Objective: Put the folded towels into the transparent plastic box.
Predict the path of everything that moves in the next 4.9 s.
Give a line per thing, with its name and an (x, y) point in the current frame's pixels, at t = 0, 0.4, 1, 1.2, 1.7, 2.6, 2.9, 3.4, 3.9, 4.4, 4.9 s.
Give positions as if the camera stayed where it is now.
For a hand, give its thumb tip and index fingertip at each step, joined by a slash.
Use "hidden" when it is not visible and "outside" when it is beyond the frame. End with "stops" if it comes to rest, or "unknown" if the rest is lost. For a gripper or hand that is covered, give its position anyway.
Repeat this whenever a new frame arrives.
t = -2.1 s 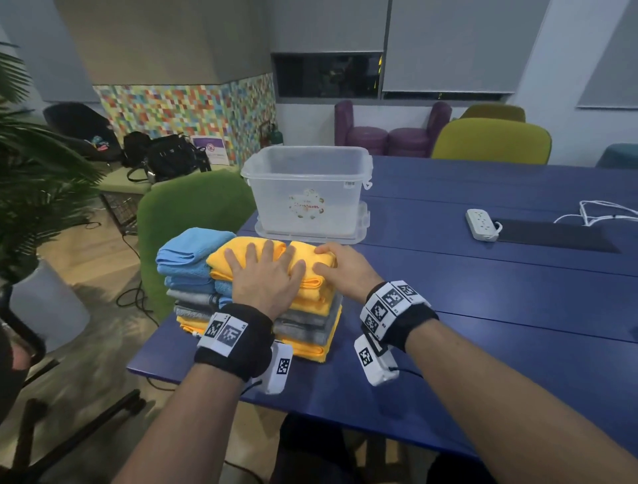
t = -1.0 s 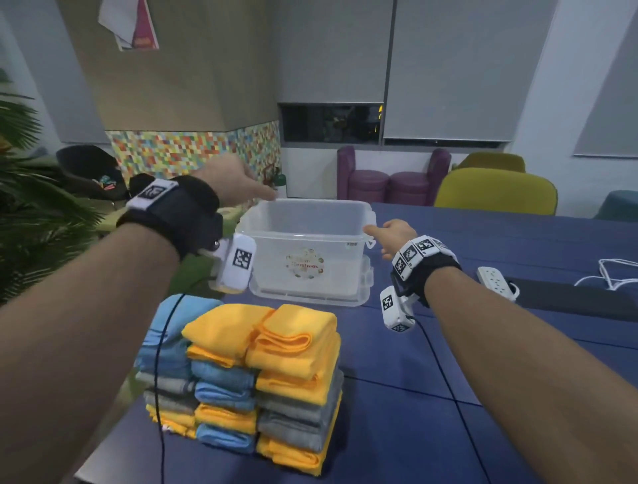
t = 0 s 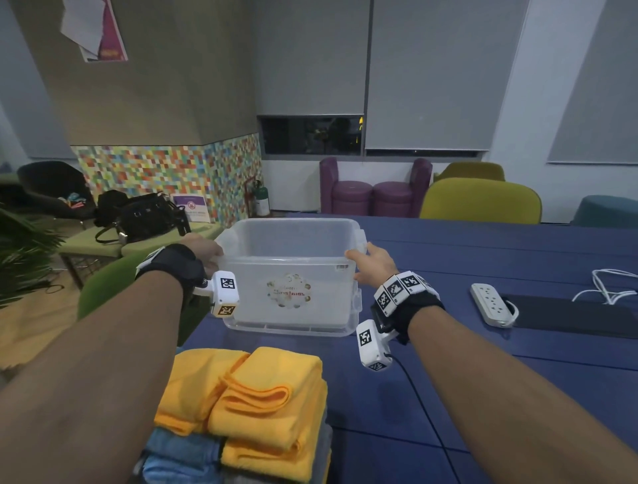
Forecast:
transparent plastic box: (291, 274) (328, 248) (506, 378) (527, 428) (529, 443) (532, 427) stops
folded yellow towel bundle: (274, 409) (274, 409) (274, 409) (274, 409) (274, 409) (274, 409) (289, 431) (304, 404) (406, 387) (445, 349) (432, 374)
left hand: (218, 259)/(217, 260) (248, 223)/(244, 225) (368, 333)/(360, 335) (394, 388)/(375, 384) (395, 396)/(378, 400) (302, 463)/(299, 383) (284, 457)/(295, 390) (296, 432)/(286, 369) (400, 380)/(376, 289) (414, 408)/(384, 362) (407, 410)/(397, 385)
right hand: (344, 255)/(350, 255) (410, 233)/(406, 239) outside outside outside (377, 444)/(371, 410) (374, 439)/(367, 406) (352, 470)/(351, 354) (405, 398)/(397, 304) (444, 343)/(444, 330) (438, 369)/(439, 364)

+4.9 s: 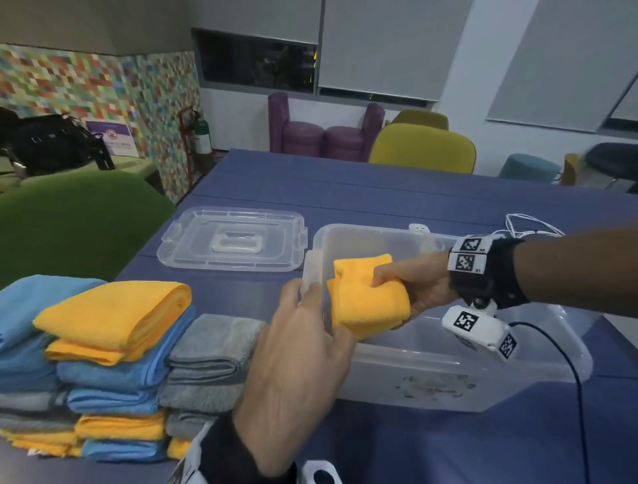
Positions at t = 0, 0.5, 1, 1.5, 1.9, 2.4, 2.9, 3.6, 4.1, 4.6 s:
folded yellow towel bundle: (367, 295) (362, 316) (366, 322) (361, 324) (356, 331) stops
folded gray towel bundle: (211, 374) (211, 374) (211, 374) (211, 374) (211, 374) (211, 374) (222, 369) (206, 373) (420, 223) (458, 255)
left hand: (341, 320)/(334, 301) (348, 322)/(330, 278) (349, 319)/(331, 285) (355, 316)/(328, 276) (288, 348)/(245, 275) (234, 456)/(229, 353) (224, 442)/(227, 377) (192, 389)/(179, 346) (453, 199)/(429, 168) (479, 249)/(452, 241)
right hand: (372, 292)/(374, 289) (365, 321)/(366, 320) (369, 320)/(374, 322) (364, 314)/(376, 322) (373, 258)/(375, 237) (261, 399)/(250, 330) (262, 425)/(251, 355) (232, 425)/(265, 324) (453, 288)/(463, 215) (489, 353)/(509, 316)

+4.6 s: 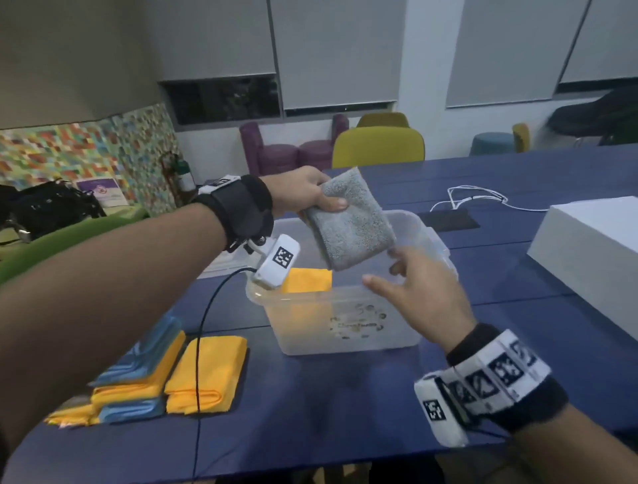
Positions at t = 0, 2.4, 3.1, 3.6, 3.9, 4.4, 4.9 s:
folded gray towel bundle: (350, 220) (346, 290) stops
folded yellow towel: (108, 310) (108, 310) (108, 310) (116, 314) (117, 313) (117, 306) (174, 307)
left hand: (350, 210)/(342, 210) (366, 295)/(383, 280) (185, 215)/(182, 195) (120, 349)/(113, 316) (108, 345)/(119, 303) (102, 320)/(111, 304) (167, 329)/(170, 307)
right hand: (361, 277)/(385, 253) (371, 293)/(368, 293) (255, 322)/(252, 302) (186, 407)/(191, 366) (194, 419)/(196, 380) (218, 402)/(197, 376) (211, 421)/(203, 379)

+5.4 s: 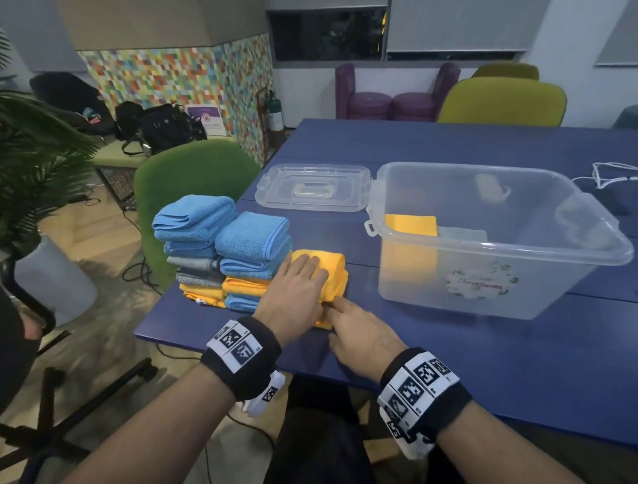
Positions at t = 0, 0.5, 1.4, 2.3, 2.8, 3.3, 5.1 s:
folded yellow towel: (317, 271) (316, 273) (599, 135) (572, 200) (540, 219) (530, 231) (525, 237)
folded yellow towel: (325, 304) (325, 295) (554, 154) (544, 213) (520, 231) (513, 242) (512, 248)
left hand: (317, 304)/(321, 276) (319, 305)/(322, 280) (542, 156)/(520, 159) (528, 213)/(531, 219) (502, 243)/(469, 242) (495, 246)/(478, 248) (509, 252)/(507, 231)
right hand: (332, 330)/(319, 310) (350, 312)/(337, 291) (551, 154)/(570, 149) (575, 208)/(589, 183) (553, 215)/(554, 217) (550, 262)/(571, 271) (582, 220)/(553, 262)

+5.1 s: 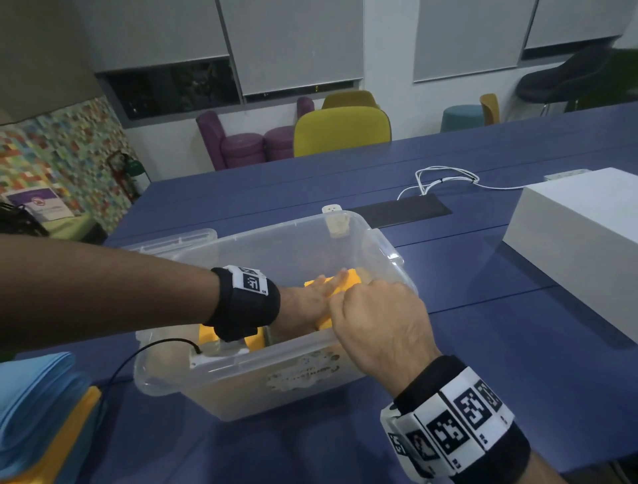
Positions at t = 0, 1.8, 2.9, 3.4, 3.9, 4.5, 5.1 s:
folded yellow towel: (334, 296) (325, 300) (295, 311) stops
folded yellow towel: (332, 306) (329, 313) (332, 321) stops
folded blue towel bundle: (38, 409) (38, 409) (38, 409) (20, 404) (23, 383) (35, 259) (308, 229)
left hand: (337, 306)/(336, 278) (341, 290)/(348, 275) (0, 471)/outside (8, 440)/(8, 391) outside outside (264, 234)/(267, 234)
right hand: (349, 286)/(357, 323) (373, 310)/(372, 318) (16, 448)/(22, 413) (31, 455)/(14, 405) (24, 446)/(18, 358) outside/(4, 215) (285, 218)/(306, 218)

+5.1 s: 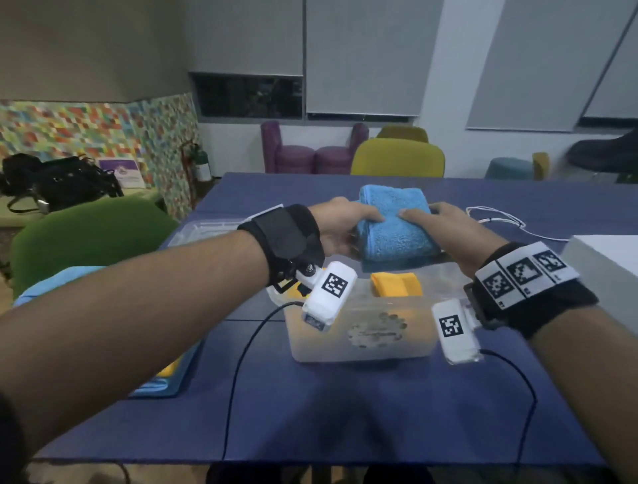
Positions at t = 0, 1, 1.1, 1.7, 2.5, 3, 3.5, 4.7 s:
folded blue towel bundle: (397, 228) (405, 273) stops
folded yellow and blue towel pair: (164, 377) (164, 377) (164, 377) (164, 377) (164, 377) (164, 377) (165, 345) (346, 223)
left hand: (380, 220)/(372, 223) (407, 275)/(387, 279) (417, 269)/(394, 263) unknown
right hand: (400, 211)/(409, 216) (416, 289)/(432, 302) (418, 290)/(436, 301) (426, 289)/(435, 303) (266, 298)/(264, 279) (187, 350)/(187, 333) (180, 360)/(178, 323) (401, 233)/(399, 239)

